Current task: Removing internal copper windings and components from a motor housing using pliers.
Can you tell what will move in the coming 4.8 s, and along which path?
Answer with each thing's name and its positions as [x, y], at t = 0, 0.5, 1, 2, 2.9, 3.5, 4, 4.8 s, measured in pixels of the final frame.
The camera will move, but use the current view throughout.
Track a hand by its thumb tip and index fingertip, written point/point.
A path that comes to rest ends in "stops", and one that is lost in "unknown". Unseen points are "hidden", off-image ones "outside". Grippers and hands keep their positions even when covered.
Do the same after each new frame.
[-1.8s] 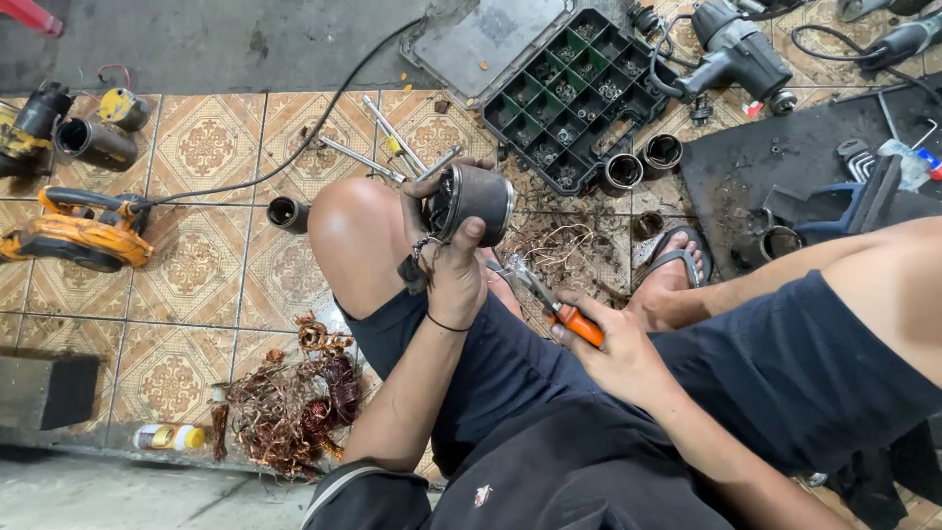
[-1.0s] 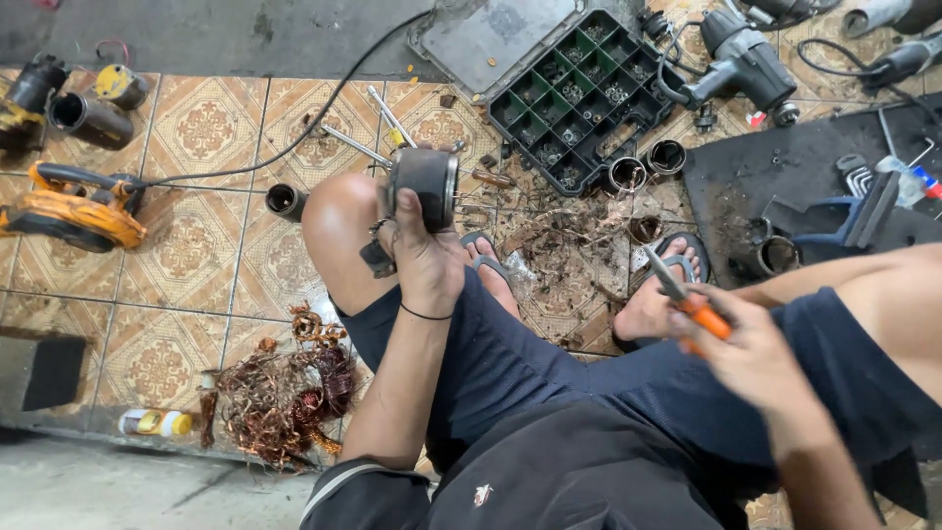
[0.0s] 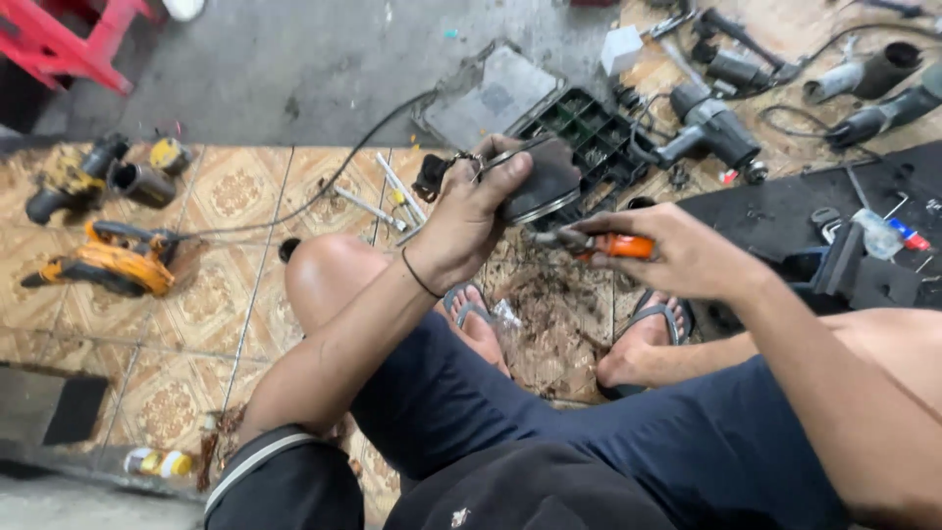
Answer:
dark cylindrical motor housing: [536, 180] [564, 163] [544, 135] [402, 61] [436, 81] [467, 106] [468, 116] [517, 132]
orange-handled needle-nose pliers: [596, 243] [585, 255] [592, 241] [595, 315] [628, 148] [592, 184] [581, 201] [597, 218]
left hand: [530, 153]/[532, 153] [578, 141]/[547, 133] [568, 110]/[519, 103] [351, 35]/[384, 29] [402, 56]/[383, 60] [439, 80]/[416, 78] [443, 88]/[422, 83] [490, 118]/[482, 107]
right hand: [601, 263]/[580, 237] [595, 274]/[570, 241] [620, 257]/[564, 223] [640, 316]/[585, 305] [631, 187]/[628, 144] [585, 208]/[601, 219] [570, 230]/[598, 233] [586, 243]/[630, 236]

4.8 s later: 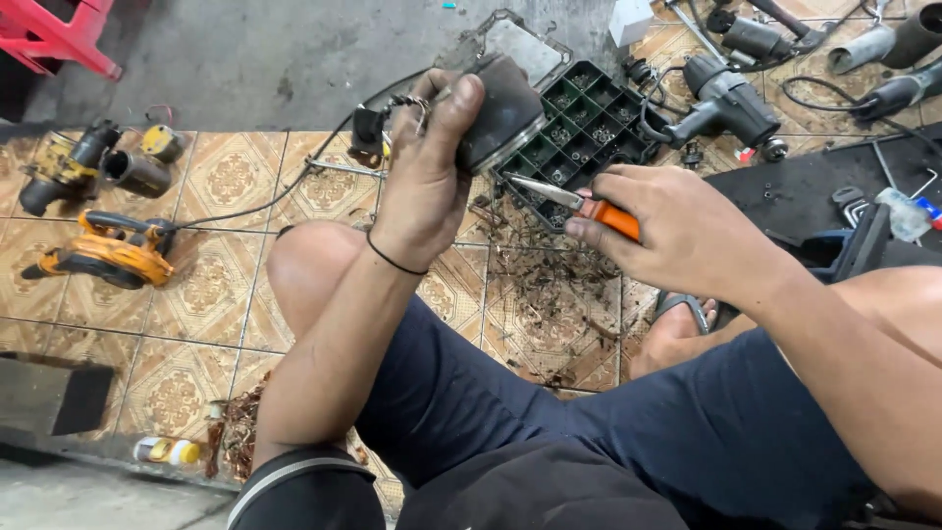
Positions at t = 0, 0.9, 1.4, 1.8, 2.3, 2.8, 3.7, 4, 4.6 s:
dark cylindrical motor housing: [495, 115] [508, 115] [509, 116] [518, 115] [501, 116] [511, 122] [526, 170] [528, 205] [547, 225]
orange-handled needle-nose pliers: [586, 206] [571, 202] [606, 192] [610, 189] [613, 196] [603, 199] [613, 207] [607, 217] [665, 194]
left hand: [463, 100]/[458, 88] [487, 100]/[469, 88] [471, 93]/[505, 89] [482, 100]/[505, 95] [462, 102]/[500, 67] [474, 119]/[472, 82] [578, 251]/[502, 94] [575, 273]/[493, 151] [577, 301]/[524, 167]
right hand: [574, 233]/[621, 225] [562, 228]/[605, 205] [588, 222]/[638, 225] [597, 216]/[638, 222] [604, 224]/[624, 222] [593, 231]/[639, 233] [606, 236]/[627, 208] [617, 251]/[621, 206] [652, 229]/[632, 179]

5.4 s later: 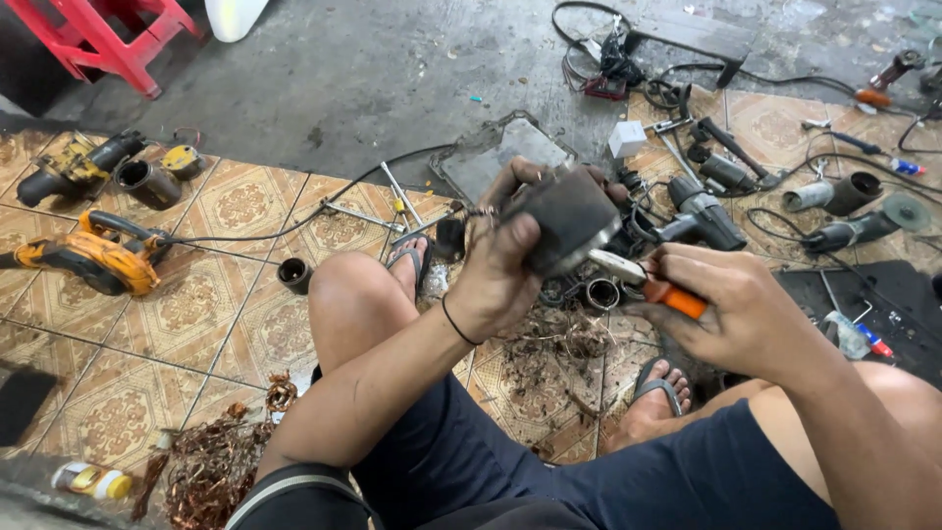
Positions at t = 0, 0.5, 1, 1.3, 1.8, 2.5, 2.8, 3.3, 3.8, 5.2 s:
dark cylindrical motor housing: [567, 219] [567, 205] [571, 206] [567, 193] [585, 211] [565, 193] [560, 183] [564, 185] [564, 193] [534, 199]
orange-handled needle-nose pliers: [649, 284] [641, 280] [640, 282] [661, 272] [644, 283] [629, 273] [646, 262] [642, 266] [639, 265] [620, 274]
left hand: [528, 234]/[537, 184] [532, 201]/[537, 171] [535, 198]/[539, 168] [532, 179]/[585, 160] [558, 215]/[557, 176] [549, 182]/[545, 156] [521, 158]/[566, 145] [531, 162]/[580, 155] [531, 171]/[559, 152] [519, 169]/[548, 155]
right hand: [650, 317]/[662, 300] [633, 319]/[657, 299] [636, 313]/[651, 298] [658, 306]/[674, 289] [632, 305]/[658, 310] [628, 299]/[651, 302] [635, 292]/[648, 296] [637, 288]/[646, 292] [629, 283]/[657, 300] [607, 286]/[651, 304]

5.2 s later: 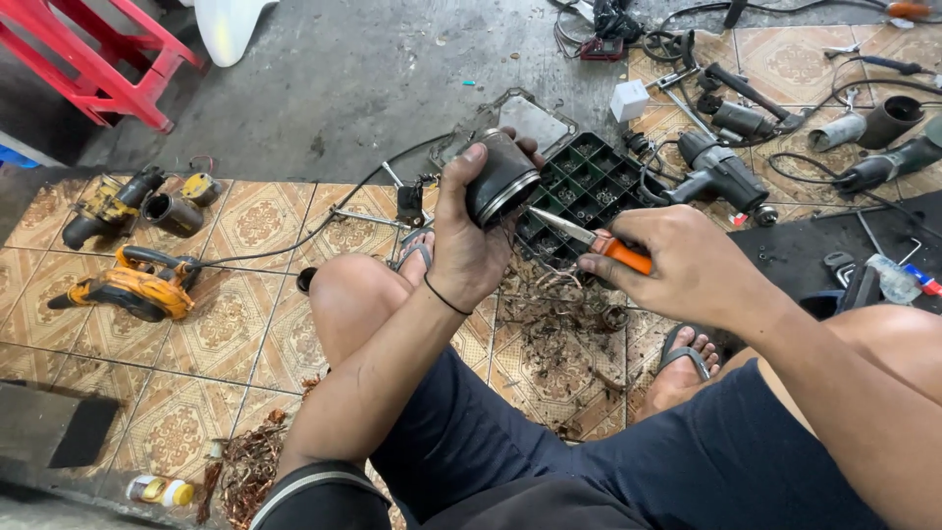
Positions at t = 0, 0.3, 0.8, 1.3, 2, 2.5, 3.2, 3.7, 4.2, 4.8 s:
dark cylindrical motor housing: [497, 178] [502, 179] [513, 176] [537, 192] [548, 258] [547, 230] [550, 232] [544, 228] [569, 243] [553, 267]
orange-handled needle-nose pliers: [599, 243] [590, 243] [577, 257] [597, 241] [686, 257] [617, 246] [608, 234] [565, 238] [609, 260] [657, 328]
left hand: [473, 150]/[507, 131] [480, 154]/[508, 134] [496, 150]/[523, 147] [540, 173]/[551, 151] [590, 273]/[575, 205] [590, 241]/[567, 178] [596, 233]/[566, 178] [583, 226]/[560, 178] [590, 241]/[588, 195] [571, 310]/[570, 239]
right hand: [586, 257]/[636, 269] [591, 265]/[625, 263] [575, 287]/[600, 265] [588, 261]/[632, 280] [690, 288]/[706, 271] [657, 278]/[682, 245] [675, 250]/[699, 243] [623, 260]/[633, 260] [628, 303]/[666, 274] [659, 359]/[682, 362]

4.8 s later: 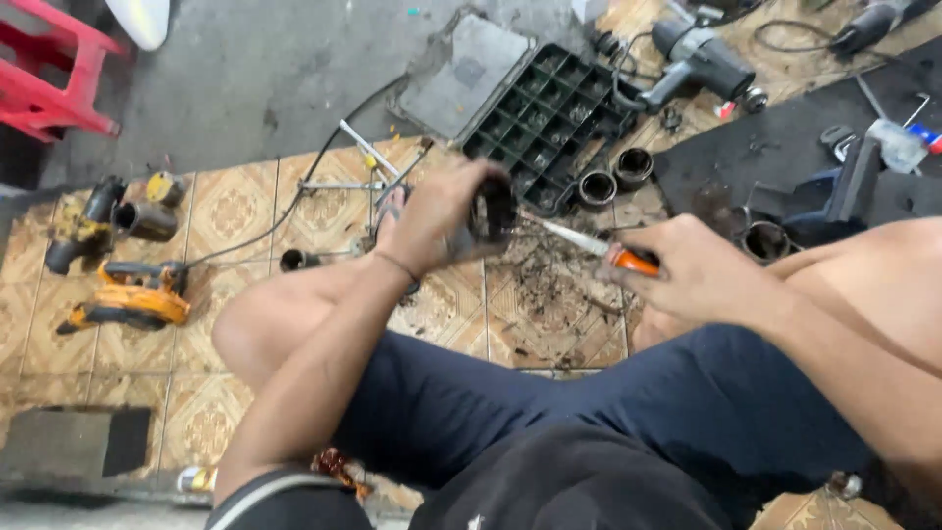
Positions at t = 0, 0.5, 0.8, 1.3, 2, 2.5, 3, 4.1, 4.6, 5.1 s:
dark cylindrical motor housing: [487, 206] [484, 209] [500, 225] [493, 225] [470, 202] [498, 213] [495, 223] [509, 224] [429, 155] [453, 132]
orange-handled needle-nose pliers: [606, 250] [586, 269] [634, 240] [556, 230] [569, 226] [543, 246] [586, 226] [529, 232] [627, 189] [561, 210]
left hand: [515, 248]/[501, 170] [507, 247]/[499, 169] [506, 240]/[512, 175] [515, 252]/[509, 175] [502, 231]/[491, 163] [525, 242]/[516, 171] [508, 210]/[516, 176] [544, 237]/[531, 180] [446, 159]/[434, 104] [418, 101]/[460, 85]
right hand: [611, 284]/[637, 281] [594, 298]/[610, 286] [642, 276]/[664, 266] [576, 264]/[599, 235] [593, 258]/[604, 243] [561, 274]/[576, 269] [606, 252]/[622, 251] [550, 246]/[567, 256] [633, 215]/[659, 223] [556, 213]/[573, 241]

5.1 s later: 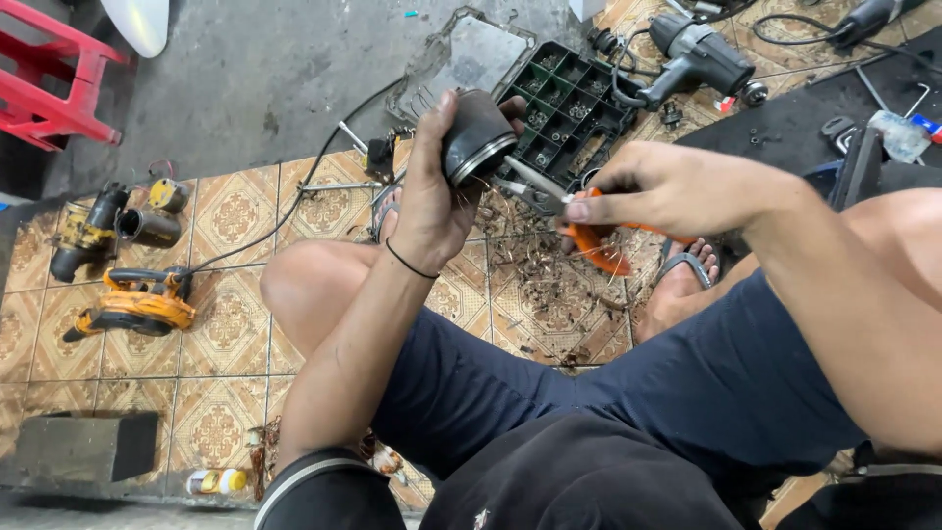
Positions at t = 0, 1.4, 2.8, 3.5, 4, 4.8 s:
dark cylindrical motor housing: [474, 135] [493, 141] [488, 151] [473, 130] [436, 115] [455, 127]
orange-handled needle-nose pliers: [578, 211] [566, 222] [586, 248] [567, 195] [559, 231] [558, 201]
left hand: [442, 105]/[479, 90] [473, 109]/[510, 108] [468, 121]/[496, 101] [434, 98]/[476, 83] [390, 82]/[435, 68] [404, 104]/[459, 68]
right hand: [573, 213]/[590, 241] [574, 246]/[588, 246] [605, 275]/[621, 265] [566, 232]/[588, 207] [576, 261]/[572, 229] [569, 230]/[570, 208]

